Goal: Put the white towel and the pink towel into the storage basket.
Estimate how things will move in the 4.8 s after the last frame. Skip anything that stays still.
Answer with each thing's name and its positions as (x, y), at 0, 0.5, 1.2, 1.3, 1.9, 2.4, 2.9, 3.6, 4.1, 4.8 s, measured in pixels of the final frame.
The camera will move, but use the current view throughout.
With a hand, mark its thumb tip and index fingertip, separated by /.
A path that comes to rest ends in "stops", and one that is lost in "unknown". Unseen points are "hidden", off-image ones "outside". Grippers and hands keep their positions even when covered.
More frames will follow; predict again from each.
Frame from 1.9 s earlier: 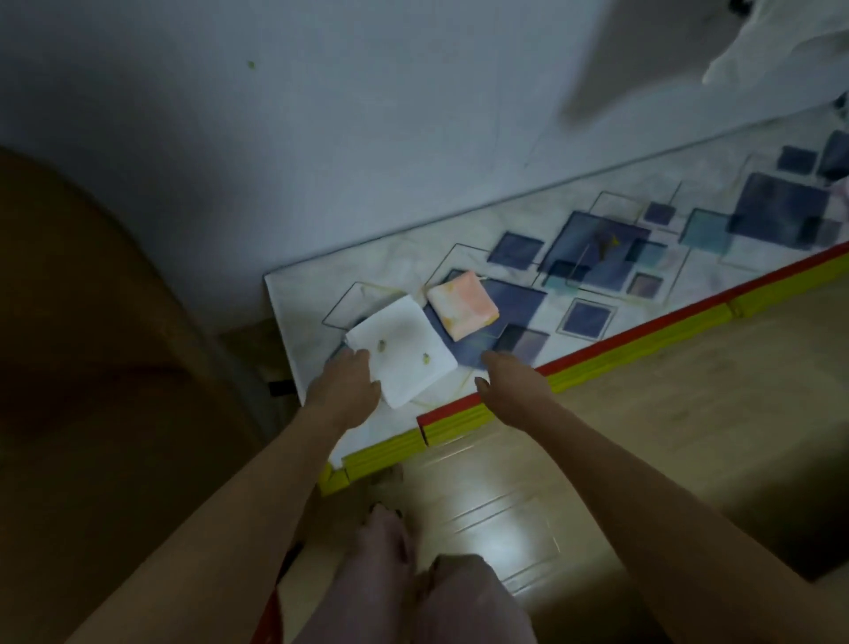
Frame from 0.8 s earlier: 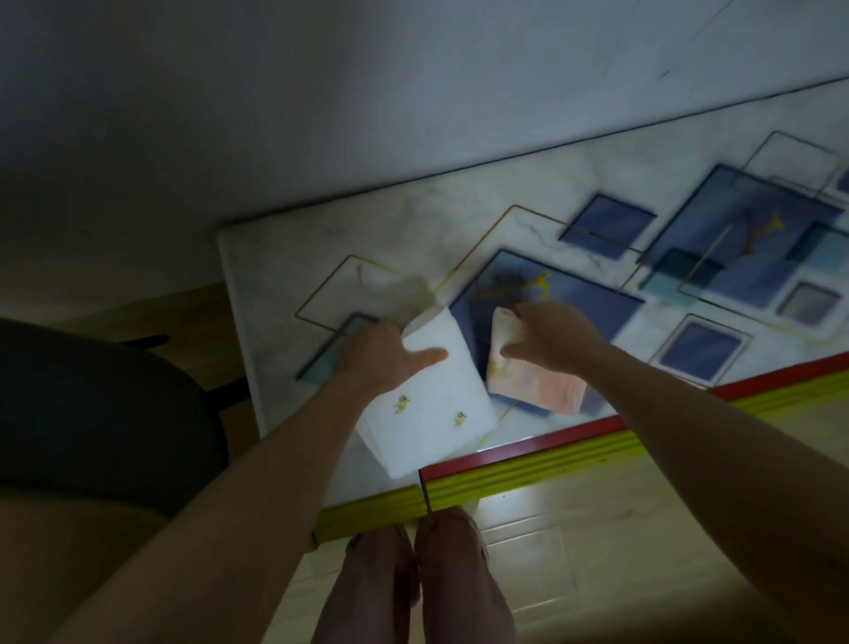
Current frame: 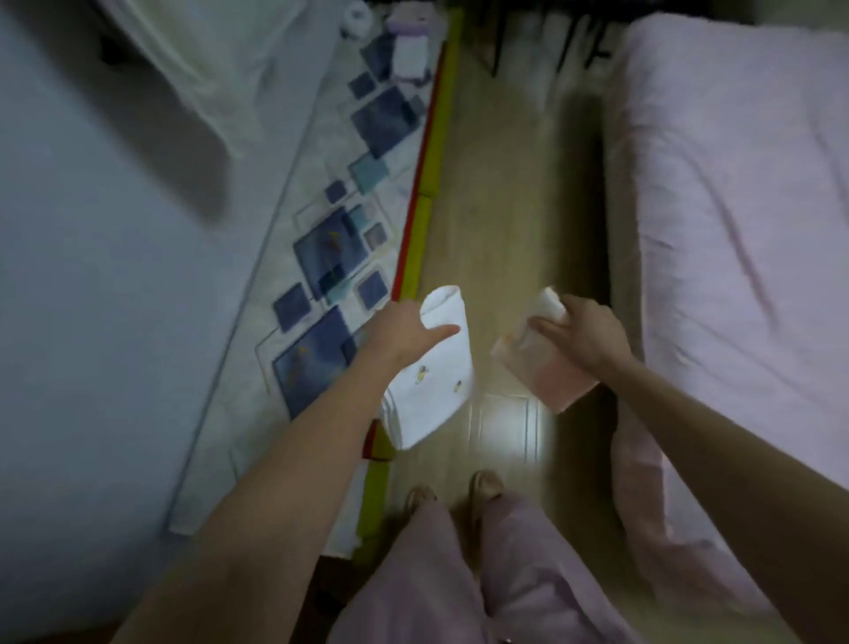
white towel with small yellow motifs: (430, 370) outside outside outside outside outside outside outside outside outside
folded pink and cream towel: (547, 359) outside outside outside outside outside outside outside outside outside
left hand: (460, 324)/(421, 324) outside outside outside unknown
right hand: (527, 316)/(543, 315) outside outside outside unknown

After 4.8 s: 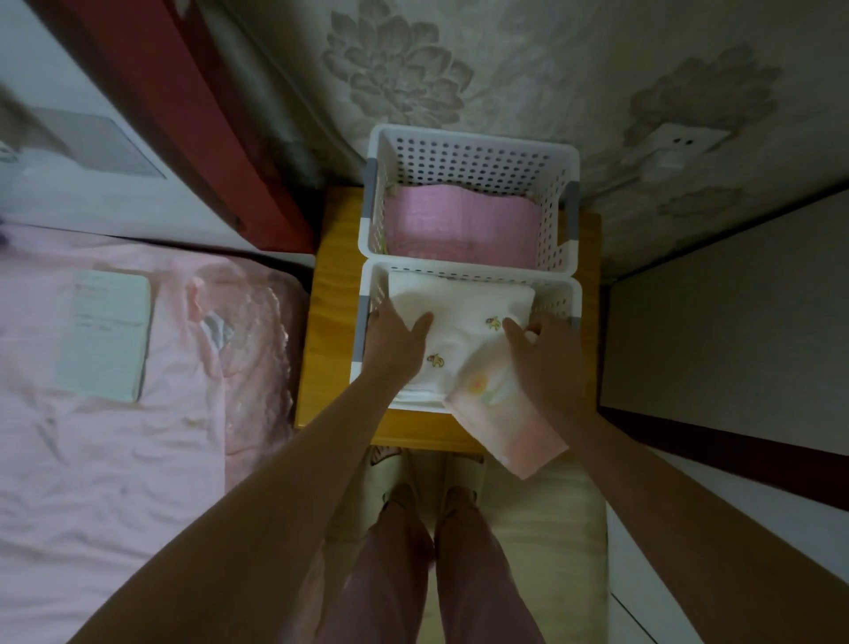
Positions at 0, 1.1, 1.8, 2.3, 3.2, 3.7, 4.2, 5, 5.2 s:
white towel with small yellow motifs: (455, 329) (384, 362) (453, 342) (452, 332) (448, 336) (458, 332) (447, 330) stops
folded pink and cream towel: (508, 413) (161, 437) stops
left hand: (428, 309)/(388, 283) (129, 399)/(113, 383) (407, 386)/(420, 289) (413, 383)/(425, 289) (371, 294)/(379, 313) (371, 296)/(376, 310) (369, 297)/(359, 314) (369, 296)/(362, 311) (375, 298)/(371, 318)
right hand: (507, 314)/(522, 328) (175, 412)/(174, 396) (472, 393)/(488, 294) (471, 396)/(483, 298) (400, 352)/(396, 292) (404, 363)/(397, 316) (444, 365)/(500, 291) (457, 299)/(519, 342) (459, 304)/(519, 341)

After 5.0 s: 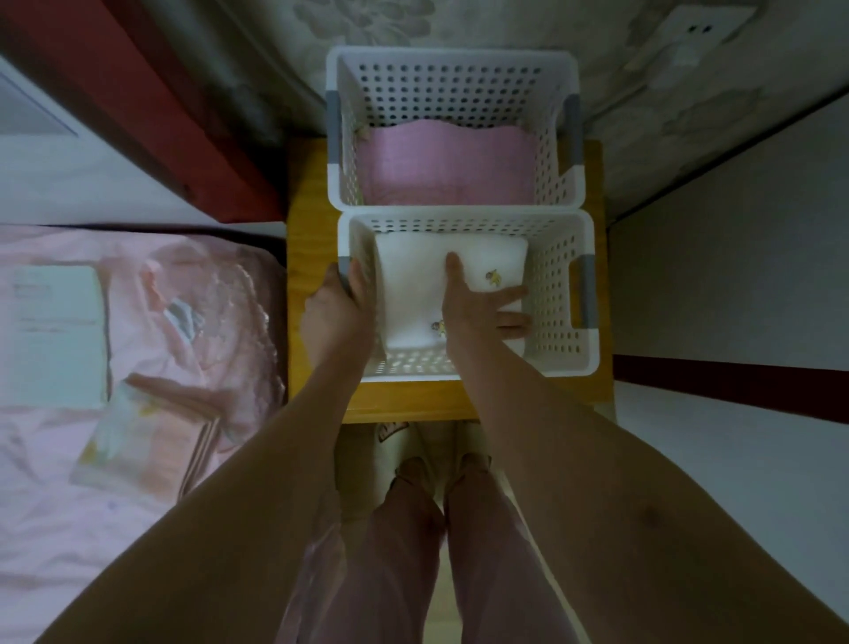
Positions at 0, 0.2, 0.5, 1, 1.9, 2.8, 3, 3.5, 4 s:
folded pink and cream towel: (146, 441) (146, 441) (146, 441) (161, 431) (379, 201) (409, 166) (404, 164) (399, 174) (396, 144)
left hand: (351, 258)/(345, 277) (357, 259)/(356, 284) (206, 328)/(233, 339) (90, 477)/(115, 483) (321, 208)/(321, 207) (338, 172)/(341, 183) (338, 173)/(346, 190) (337, 169)/(339, 184) (344, 215)/(339, 206)
right hand: (452, 252)/(524, 294) (454, 258)/(525, 292) (279, 282)/(309, 253) (146, 424)/(176, 397) (398, 211)/(400, 198) (431, 153)/(432, 160) (421, 124)/(438, 102) (373, 202)/(375, 138) (395, 196)/(393, 141)

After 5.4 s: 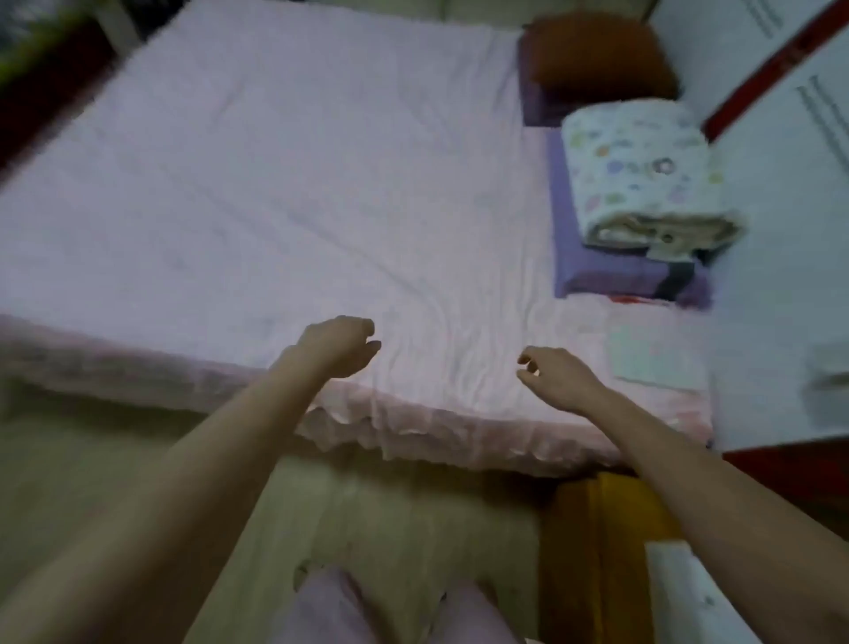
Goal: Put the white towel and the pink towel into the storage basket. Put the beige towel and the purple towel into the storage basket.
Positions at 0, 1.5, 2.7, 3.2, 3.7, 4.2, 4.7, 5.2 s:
left hand: (381, 335)/(373, 326) outside outside outside outside outside outside outside
right hand: (519, 368)/(521, 359) outside outside outside outside outside outside outside

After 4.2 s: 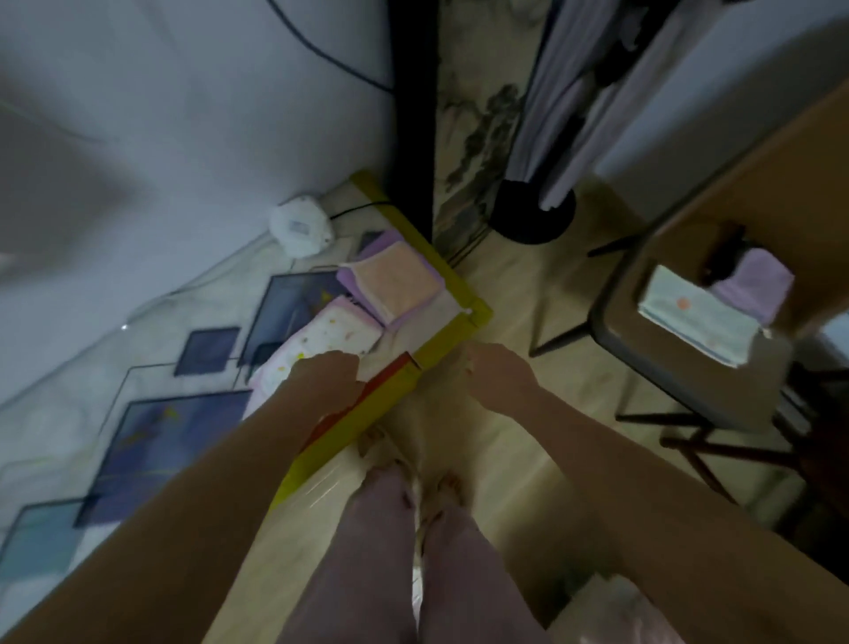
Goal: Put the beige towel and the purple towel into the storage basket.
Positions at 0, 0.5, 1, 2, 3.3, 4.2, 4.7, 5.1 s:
stacked beige and purple towels: (394, 279) (394, 279) (395, 283) (402, 305) outside hidden hidden hidden
left hand: (372, 377)/(351, 347) (329, 329)/(317, 314) (335, 313)/(321, 300) (381, 288)/(372, 293) unknown
right hand: (463, 364)/(467, 353) (379, 299)/(369, 283) (363, 285)/(353, 255) (394, 281)/(396, 265) outside unknown

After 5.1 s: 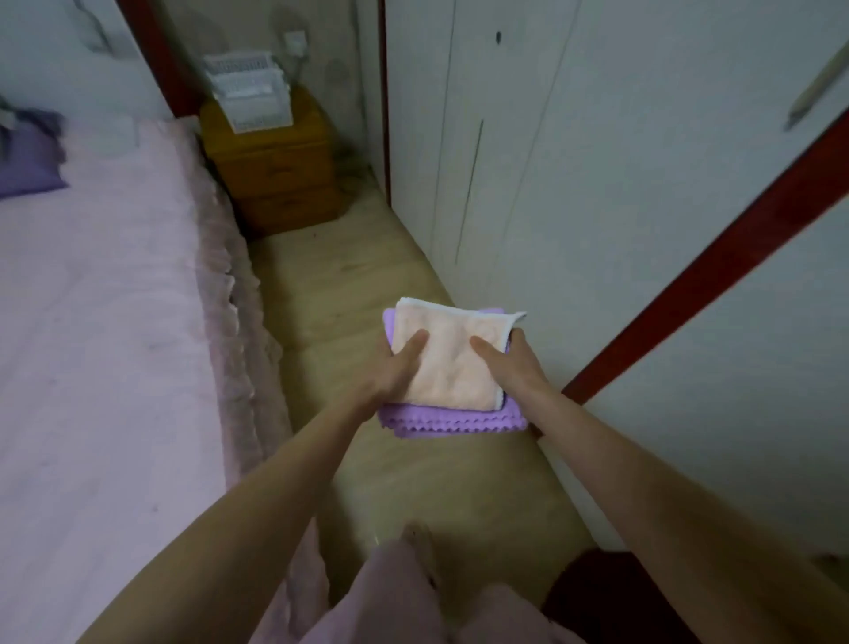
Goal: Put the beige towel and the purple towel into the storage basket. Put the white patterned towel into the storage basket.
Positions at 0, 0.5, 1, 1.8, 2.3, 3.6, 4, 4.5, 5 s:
stacked beige and purple towels: (450, 364) (336, 152) (249, 68) (230, 34) (239, 68) (246, 91) (243, 89) (243, 80) (243, 80)
left hand: (427, 328)/(418, 331) (313, 107)/(304, 143) (222, 46)/(218, 58) (211, 27)/(208, 27) (221, 64)/(216, 68) (246, 95)/(236, 84) (233, 98)/(227, 78) (224, 80)/(221, 67) (149, 18)/(136, 27)
right hand: (467, 333)/(489, 332) (338, 137)/(360, 135) (264, 65)/(277, 60) (243, 37)/(250, 30) (249, 66)/(256, 61) (258, 102)/(250, 86) (262, 102)/(249, 83) (257, 84)/(244, 65) (170, 18)/(164, 22)

